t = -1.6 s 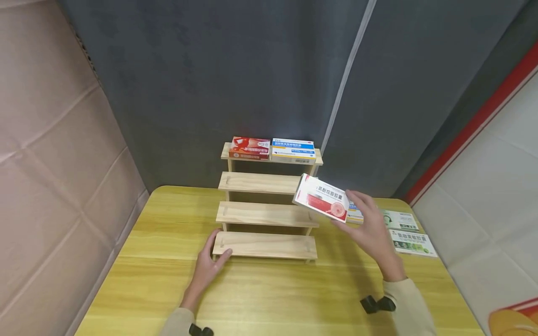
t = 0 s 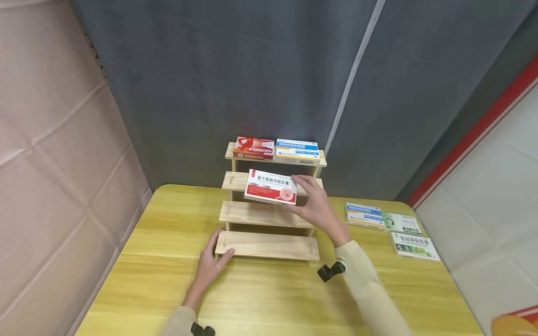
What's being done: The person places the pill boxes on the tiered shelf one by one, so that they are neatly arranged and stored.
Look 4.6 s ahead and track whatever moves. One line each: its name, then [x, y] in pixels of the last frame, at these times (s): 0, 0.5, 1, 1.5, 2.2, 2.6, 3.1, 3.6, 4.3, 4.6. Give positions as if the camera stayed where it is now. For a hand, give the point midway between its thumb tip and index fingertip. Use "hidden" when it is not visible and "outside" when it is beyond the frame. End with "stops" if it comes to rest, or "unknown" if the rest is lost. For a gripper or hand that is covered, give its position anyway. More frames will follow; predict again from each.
white and red pill box: [271, 187] [258, 185] [254, 183] stops
right hand: [288, 192] [274, 188] [269, 186] [270, 186] [290, 189] [309, 191] [329, 192] [352, 194] [368, 205] [372, 211]

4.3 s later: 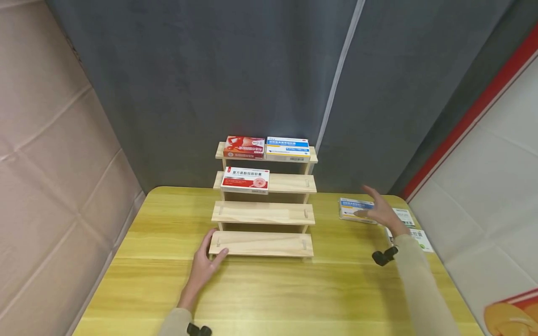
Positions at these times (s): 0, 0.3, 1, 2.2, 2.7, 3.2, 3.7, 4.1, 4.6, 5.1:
blue, white and yellow pill box: [356, 208] [356, 208] [355, 208] [352, 209] [353, 209] [351, 205] [352, 202] [352, 201] [354, 197] [352, 191]
right hand: [361, 200] [365, 206] [367, 213] [369, 218] [368, 219] [365, 218] [364, 216] [363, 216] [366, 211] [365, 206]

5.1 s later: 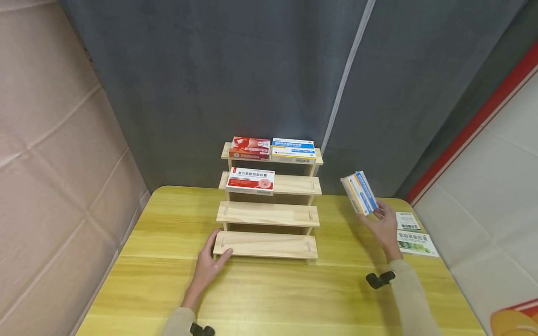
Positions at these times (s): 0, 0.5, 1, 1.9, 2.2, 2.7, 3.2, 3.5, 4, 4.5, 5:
blue, white and yellow pill box: [360, 193] [360, 188] [357, 183] [348, 183] [344, 183] [336, 185] [330, 186] [327, 188] [323, 189] stops
right hand: [370, 209] [368, 204] [366, 199] [357, 198] [355, 199] [350, 201] [344, 201] [342, 201] [339, 202] stops

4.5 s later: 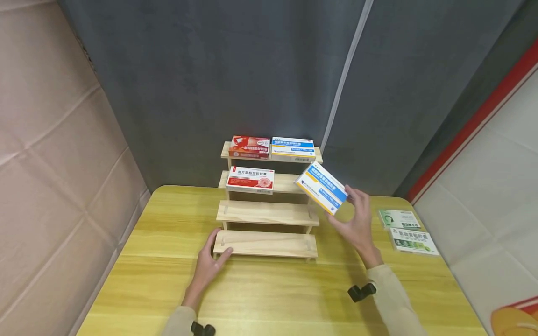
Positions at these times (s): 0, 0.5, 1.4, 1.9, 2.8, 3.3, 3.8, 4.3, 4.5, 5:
blue, white and yellow pill box: [322, 188] [321, 188] [313, 187] [310, 188] [306, 187] [305, 187] [303, 184] [299, 183] stops
right hand: [338, 201] [336, 201] [330, 200] [328, 198] [324, 195] [324, 192] [321, 187] [318, 184] [317, 183] [314, 182]

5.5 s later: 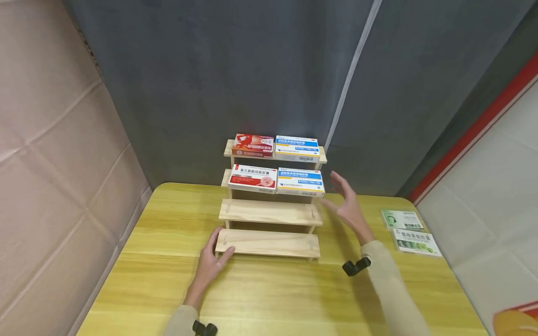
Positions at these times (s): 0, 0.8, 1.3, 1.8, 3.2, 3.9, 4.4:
white pill box with green picture strip: [416, 242] [416, 242] [416, 242] [416, 242] [416, 242] [416, 240] [405, 241]
right hand: [327, 186] [359, 198] [380, 201] [394, 208] unknown

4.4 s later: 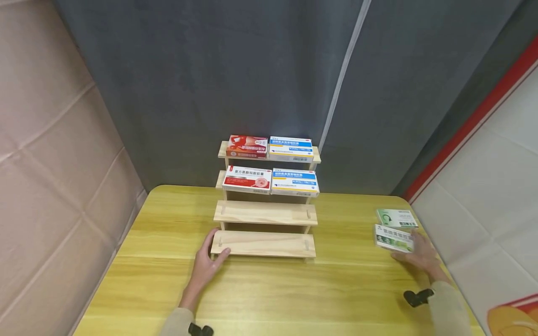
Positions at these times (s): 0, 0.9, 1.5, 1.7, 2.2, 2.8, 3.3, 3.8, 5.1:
white pill box with green picture strip: [395, 239] [389, 241] [391, 243] [390, 241] [388, 235] [391, 220] [393, 219] [388, 216] [359, 224]
right hand: [406, 244] [409, 250] [411, 255] [410, 254] [404, 250] [403, 238] [403, 237] [396, 236] [374, 242]

